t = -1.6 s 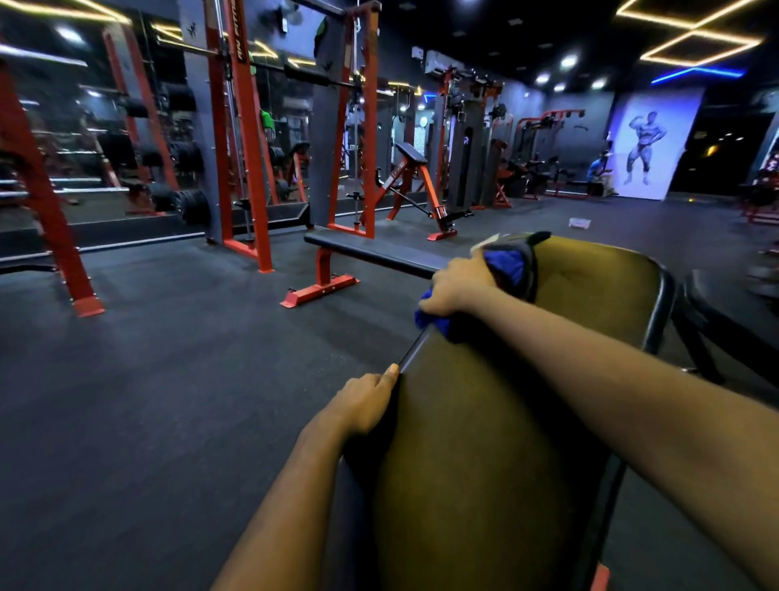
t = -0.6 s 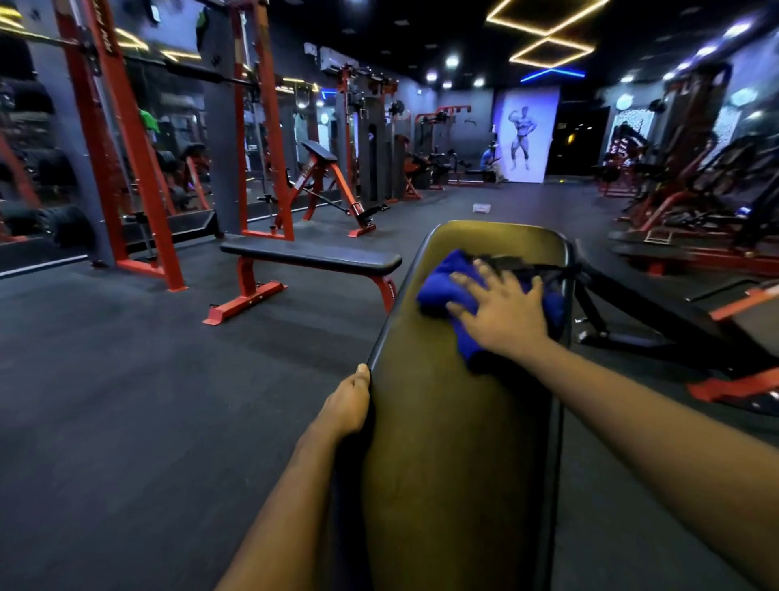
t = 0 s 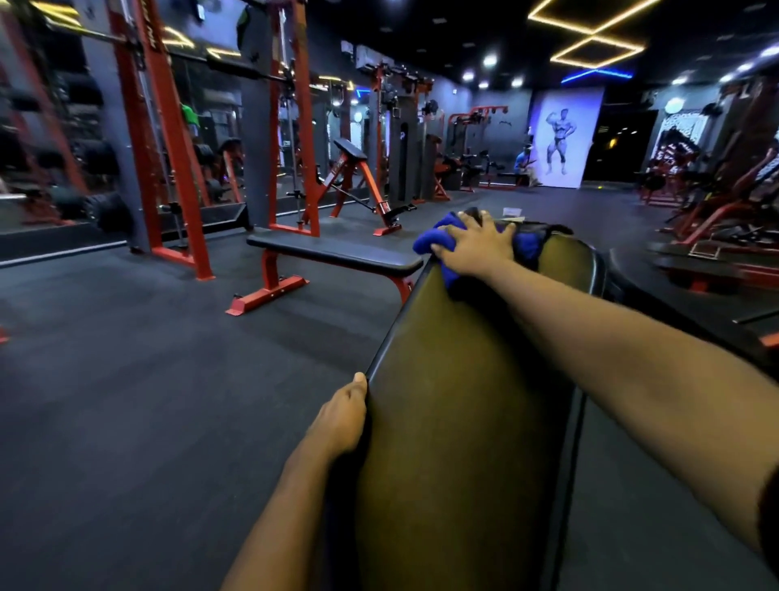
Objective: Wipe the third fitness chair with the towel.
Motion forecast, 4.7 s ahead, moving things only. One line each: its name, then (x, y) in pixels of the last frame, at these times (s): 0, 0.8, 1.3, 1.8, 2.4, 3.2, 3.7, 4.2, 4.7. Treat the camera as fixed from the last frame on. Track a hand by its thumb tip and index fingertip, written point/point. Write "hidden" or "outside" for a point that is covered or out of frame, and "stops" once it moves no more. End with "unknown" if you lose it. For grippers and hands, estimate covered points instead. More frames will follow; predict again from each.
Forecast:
blue microfiber towel: (487, 244) (428, 285) (414, 309) (372, 402) (335, 463) (312, 515) outside outside outside
left hand: (356, 368)/(362, 384) (333, 412)/(332, 429) (318, 448)/(322, 458) (280, 500)/(284, 519) outside outside outside outside outside
right hand: (435, 250)/(445, 231) (385, 302)/(406, 293) (367, 327)/(397, 313) (301, 435)/(322, 418) (251, 511)/(277, 481) (226, 574)/(256, 533) outside outside outside

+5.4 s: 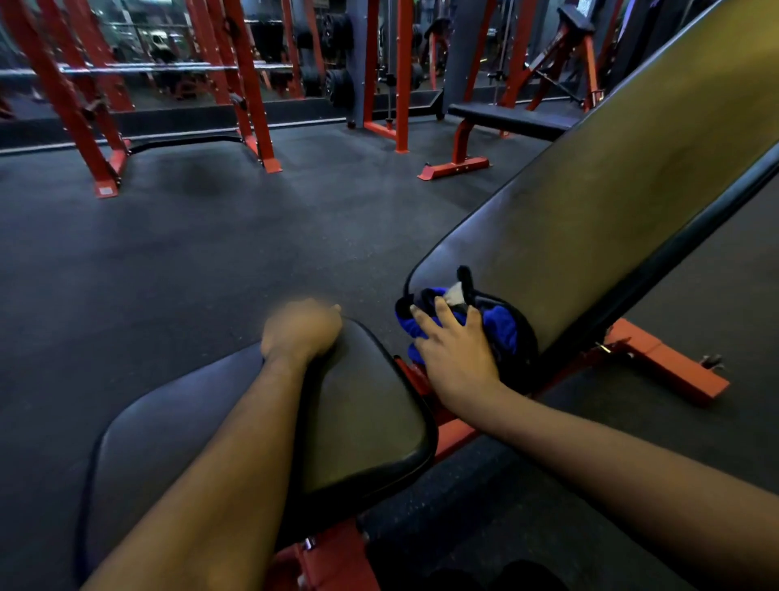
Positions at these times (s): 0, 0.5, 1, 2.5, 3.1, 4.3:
blue microfiber towel: (472, 327) (455, 312) (493, 356) (478, 299) (551, 303) (446, 283)
left hand: (334, 305)/(315, 320) (333, 304)/(312, 319) (334, 306)/(314, 321) (336, 304)/(313, 318) (335, 305)/(315, 319) (344, 265)/(353, 245)
right hand: (423, 356)/(415, 334) (407, 332)/(403, 321) (447, 381)/(434, 357) (436, 301)/(422, 266) (509, 301)/(508, 267) (432, 223)/(428, 232)

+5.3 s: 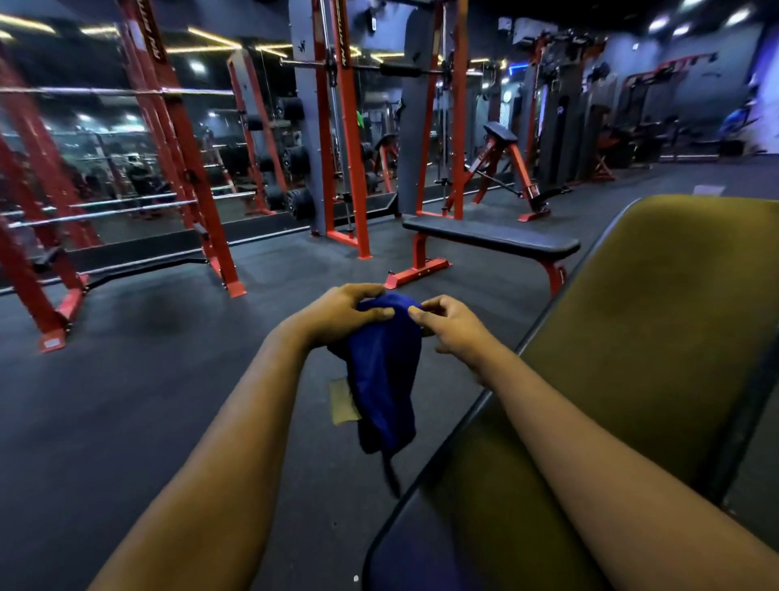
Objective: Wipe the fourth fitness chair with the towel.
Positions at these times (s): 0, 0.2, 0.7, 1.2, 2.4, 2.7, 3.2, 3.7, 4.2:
blue microfiber towel: (385, 366) (395, 360) (453, 266) (342, 141) (137, 57) outside (166, 120) (155, 43) (117, 6)
left hand: (391, 310)/(387, 287) (410, 320)/(406, 305) (383, 251)/(415, 227) (277, 103)/(249, 88) outside outside outside outside outside
right hand: (410, 307)/(415, 310) (424, 305)/(429, 310) (416, 219)/(417, 219) (411, 144)/(421, 145) (334, 82)/(340, 93) (339, 11)/(341, 31) (315, 58)/(333, 73) (332, 31)/(338, 64) (326, 46)/(314, 45)

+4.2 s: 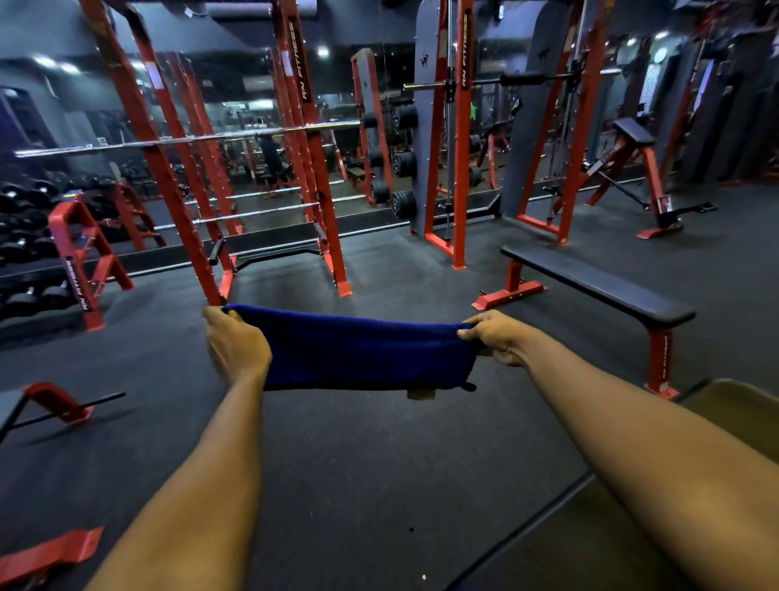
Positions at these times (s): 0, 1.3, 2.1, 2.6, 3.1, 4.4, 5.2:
blue microfiber towel: (363, 353) (388, 380) (690, 371) outside outside (722, 270) (672, 289)
left hand: (224, 315)/(224, 316) (378, 310)/(373, 319) (636, 345)/(636, 338) outside outside (677, 246)/(676, 247) (644, 269)/(644, 271)
right hand: (460, 338)/(453, 336) (389, 314)/(390, 317) (761, 355)/(755, 338) outside outside (729, 259)/(731, 259) (671, 283)/(679, 286)

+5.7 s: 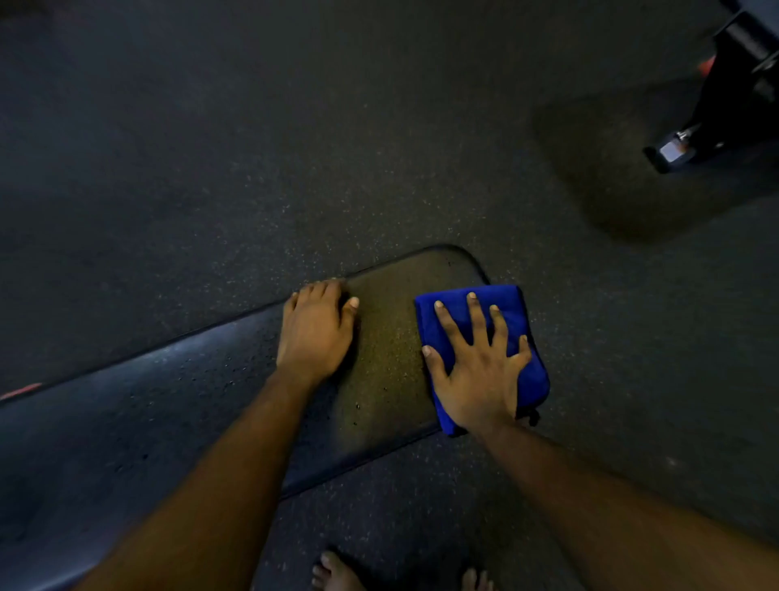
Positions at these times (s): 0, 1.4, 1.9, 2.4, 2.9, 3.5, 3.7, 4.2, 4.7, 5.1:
blue microfiber towel: (480, 353) (490, 363) (491, 354) (479, 329) (458, 278) (434, 274) (438, 287) (435, 277) (458, 299) (478, 340)
left hand: (352, 300)/(341, 286) (359, 288)/(331, 274) (361, 288)/(333, 276) (358, 289)/(334, 276) (353, 293)/(333, 280) (314, 420)/(311, 402) (322, 434)/(305, 406) (323, 429)/(295, 403) (330, 425)/(300, 400) (334, 428)/(308, 400)
right hand: (427, 348)/(445, 304) (457, 350)/(466, 309) (453, 342)/(467, 297) (450, 308)/(460, 270) (438, 263)/(448, 232) (398, 270)/(400, 248) (401, 289)/(391, 258) (391, 277)/(406, 242) (420, 294)/(440, 253) (438, 333)/(465, 292)

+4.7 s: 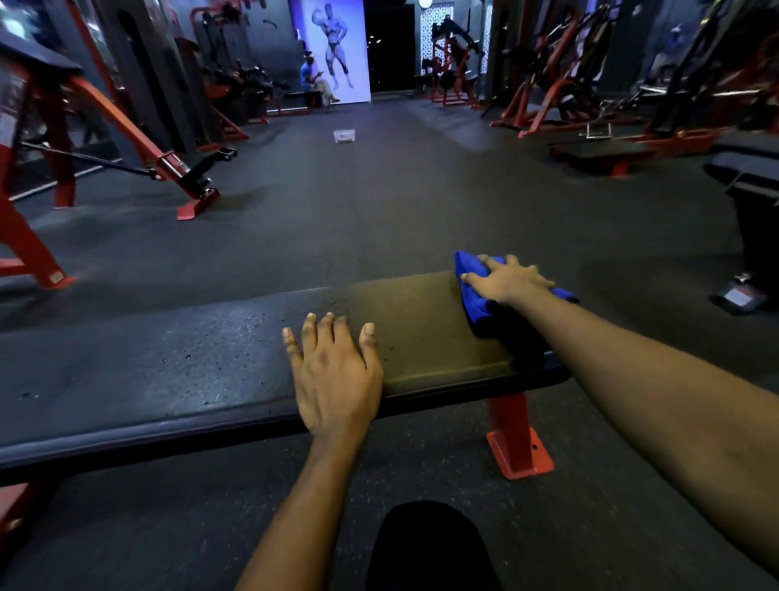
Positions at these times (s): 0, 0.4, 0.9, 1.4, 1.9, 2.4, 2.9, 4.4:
blue microfiber towel: (502, 295) (521, 319) (516, 368) (515, 359) (495, 300) (481, 364) (506, 352) (418, 292)
left hand: (364, 328)/(340, 325) (367, 330)/(348, 326) (371, 338)/(350, 325) (374, 334)/(350, 318) (380, 336)/(349, 323) (323, 344)/(316, 331) (290, 353)/(285, 350) (304, 349)/(286, 343)
right hand: (463, 275)/(484, 257) (478, 297)/(506, 274) (475, 337)/(504, 308) (475, 319)/(492, 292) (454, 277)/(463, 256) (428, 332)/(438, 301) (470, 320)/(480, 294) (383, 271)/(390, 263)

